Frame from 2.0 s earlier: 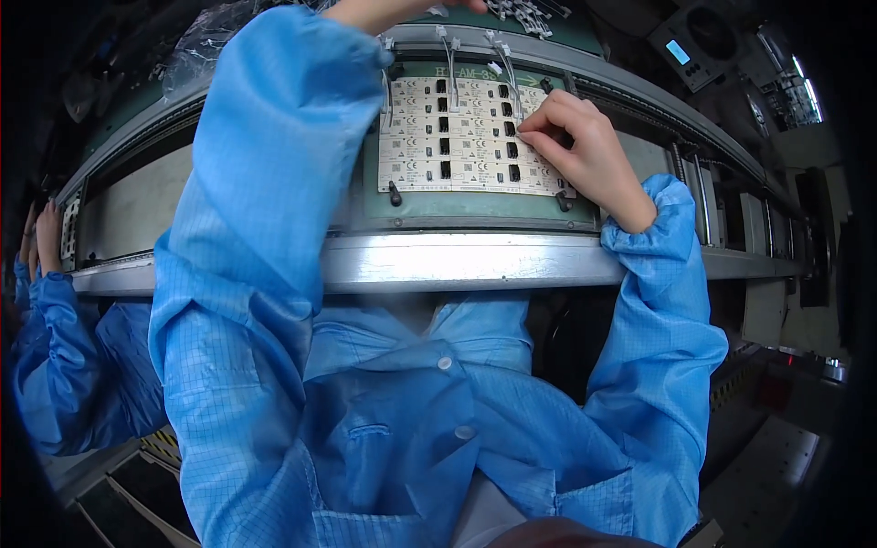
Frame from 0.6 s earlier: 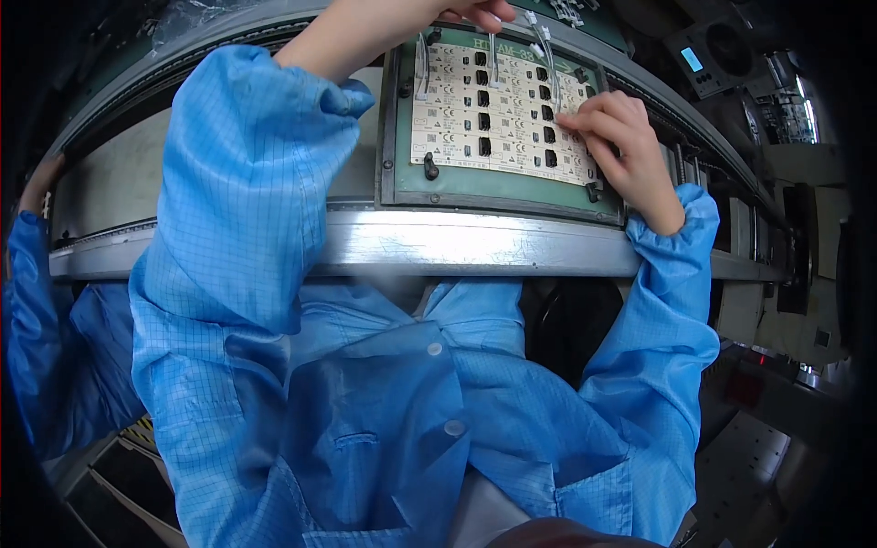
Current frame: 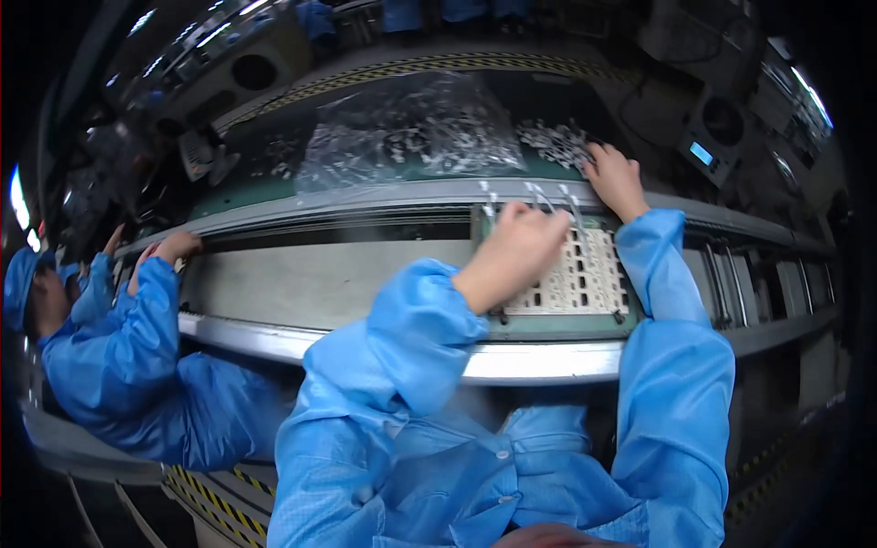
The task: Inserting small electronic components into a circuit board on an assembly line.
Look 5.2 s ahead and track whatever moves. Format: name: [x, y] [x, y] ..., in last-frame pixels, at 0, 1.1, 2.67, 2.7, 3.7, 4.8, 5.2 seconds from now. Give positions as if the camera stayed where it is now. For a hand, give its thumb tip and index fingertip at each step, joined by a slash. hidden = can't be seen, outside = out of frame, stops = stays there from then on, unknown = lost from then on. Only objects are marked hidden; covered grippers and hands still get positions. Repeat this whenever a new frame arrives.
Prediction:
gray wire with white connectors: hidden [614, 137] hidden hidden [552, 149] [578, 127] [558, 168]
left hand: [558, 243]/[559, 235] [549, 262]/[549, 256] [532, 270]/[536, 265] [536, 273]/[539, 267] [534, 160]/[528, 152] [560, 180]/[569, 199] [532, 202]/[555, 187]
right hand: [588, 162]/[591, 151] [637, 134]/[638, 126] [624, 109]/[620, 106] [627, 112]/[622, 109] [574, 150]/[562, 138] [620, 128]/[609, 116] [580, 251]/[575, 242]

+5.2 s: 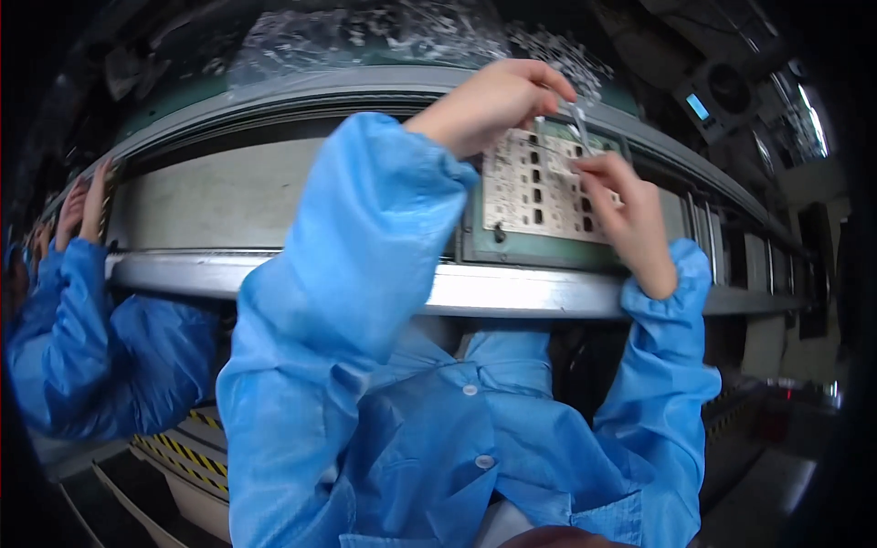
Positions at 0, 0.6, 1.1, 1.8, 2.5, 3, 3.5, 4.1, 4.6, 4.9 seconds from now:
gray wire with white connectors: [588, 83] [542, 157] [537, 161] [545, 164] stops
gray wire with white connectors: hidden [472, 225] [472, 225] [444, 248] [404, 134] [441, 129] [459, 150] [456, 107] [478, 121] [489, 128]
gray wire with white connectors: hidden hidden hidden hidden hidden hidden hidden hidden [628, 119] [641, 166]
left hand: [543, 111]/[572, 99] [531, 137]/[530, 140] [387, 196]/[395, 185] [423, 244]/[426, 238] [395, 145]/[415, 115] [439, 134]/[456, 103] [460, 101]/[448, 88] [463, 111]/[449, 96] [488, 181]/[494, 175] [488, 169]/[504, 152]
right hand: [587, 176]/[581, 165] [564, 207]/[565, 200] [563, 211]/[565, 204] [566, 206]/[568, 202] [567, 213]/[555, 202] [652, 197]/[657, 164] [637, 192]/[638, 164] [603, 109]/[599, 103] [674, 122]/[675, 110] [670, 145]/[668, 125]

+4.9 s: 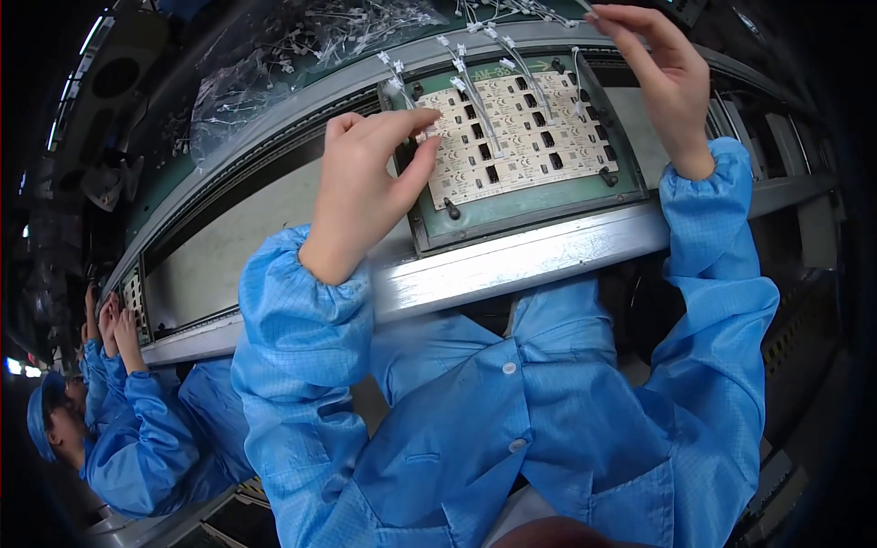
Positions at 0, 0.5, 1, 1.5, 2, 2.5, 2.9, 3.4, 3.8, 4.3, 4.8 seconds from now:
gray wire with white connectors: [411, 104] [410, 103] [413, 108] [401, 126] [405, 127] [404, 126] [389, 133] [386, 143] [385, 151] stops
gray wire with white connectors: [577, 68] [568, 79] [574, 81] [578, 82] [593, 83] [593, 83] hidden hidden hidden hidden hidden
gray wire with white connectors: hidden hidden hidden hidden hidden hidden [585, 25] outside [573, 2] [572, 31] [569, 64]
gray wire with white connectors: hidden hidden hidden hidden hidden hidden hidden hidden outside [427, 10] [441, 77]
left hand: [427, 143]/[435, 120] [429, 140]/[422, 135] [441, 158]/[432, 150] [424, 178]/[424, 169] [412, 171]/[415, 162] [416, 167]/[418, 160] [422, 180]/[426, 166] [504, 10]/outside outside [400, 91]/[399, 80] [428, 92]/[424, 86]
right hand: [610, 33]/[597, 13] [572, 126]/[569, 121] [578, 138]/[576, 130] [599, 143]/[571, 131] [562, 51]/[575, 46] [580, 22]/[584, 26] outside [584, 3]/outside [575, 14]/[566, 1] [596, 111]/[585, 102] [619, 101]/[610, 93]

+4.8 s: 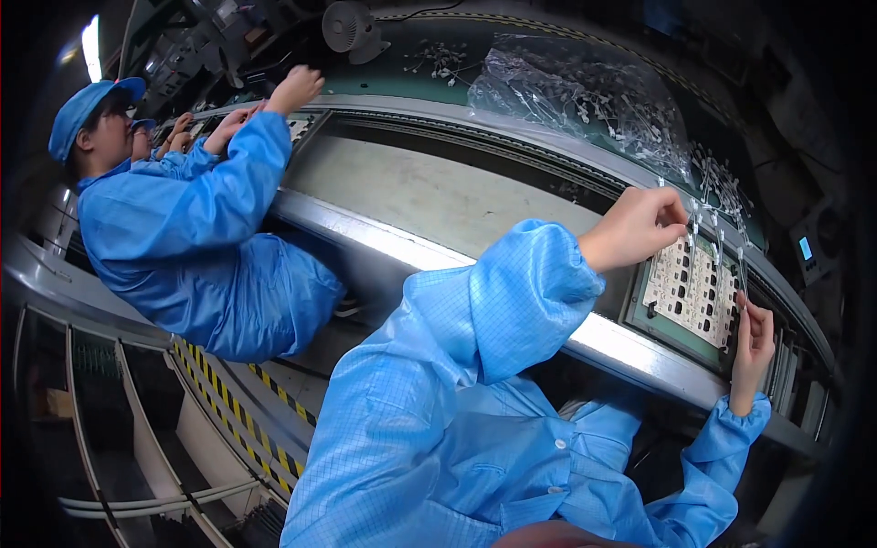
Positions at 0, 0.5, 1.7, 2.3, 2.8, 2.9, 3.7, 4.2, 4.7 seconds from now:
gray wire with white connectors: [741, 274] [726, 291] [717, 304] stops
gray wire with white connectors: [692, 230] [692, 224] [687, 228] [687, 229] [688, 230] [685, 229] [686, 219] [655, 274] [656, 272]
left hand: [681, 232]/[678, 226] [685, 239]/[681, 230] [664, 254]/[665, 247] [673, 265]/[676, 262] [658, 258]/[663, 250] [658, 258]/[662, 253] [655, 261]/[661, 256] [628, 301]/[636, 298] [632, 297]/[639, 295]
right hand: [745, 314]/[743, 306] [735, 330]/[735, 322] [712, 343]/[713, 339] [725, 342]/[727, 341] [717, 355]/[715, 345] [719, 361]/[714, 347] [734, 219]/[731, 213] [761, 215]/[763, 209] [762, 213]/[762, 212]

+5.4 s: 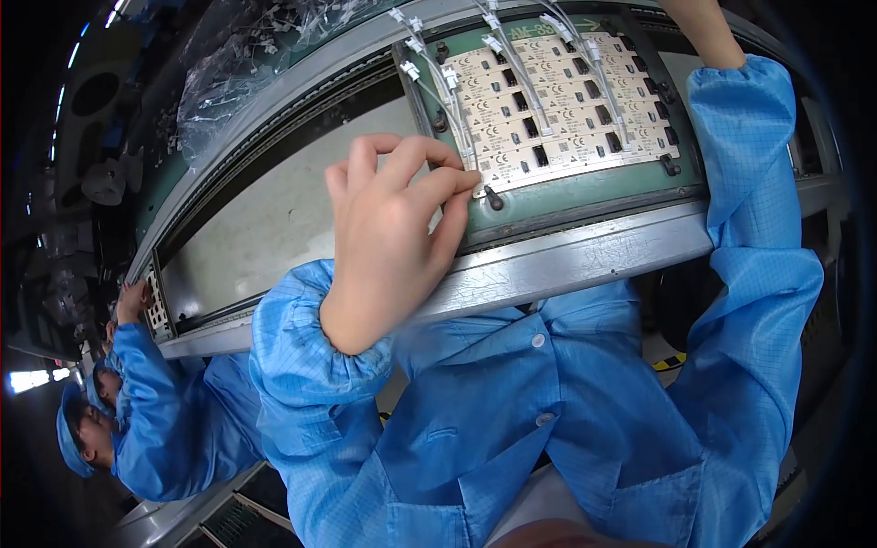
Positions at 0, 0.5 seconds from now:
left hand: [450, 200]/[464, 184] [492, 178]/[482, 166]

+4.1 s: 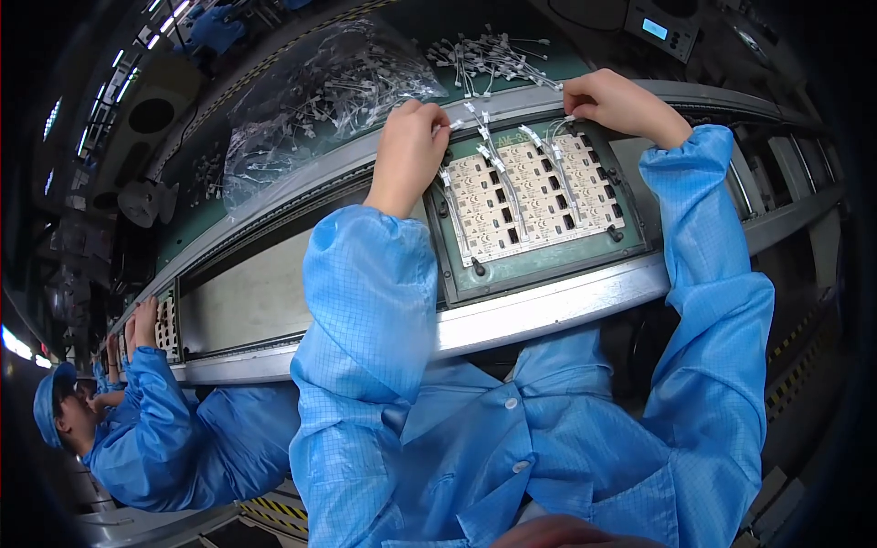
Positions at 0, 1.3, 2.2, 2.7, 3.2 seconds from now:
left hand: [441, 129]/[438, 125] [479, 119]/[466, 114] [487, 131]/[491, 124] [491, 135]/[494, 128] [515, 126]/[518, 114]
right hand: [574, 113]/[575, 107] [558, 94]/[556, 88] [525, 136]/[535, 134] [524, 126]/[537, 123] [536, 111]/[540, 106]

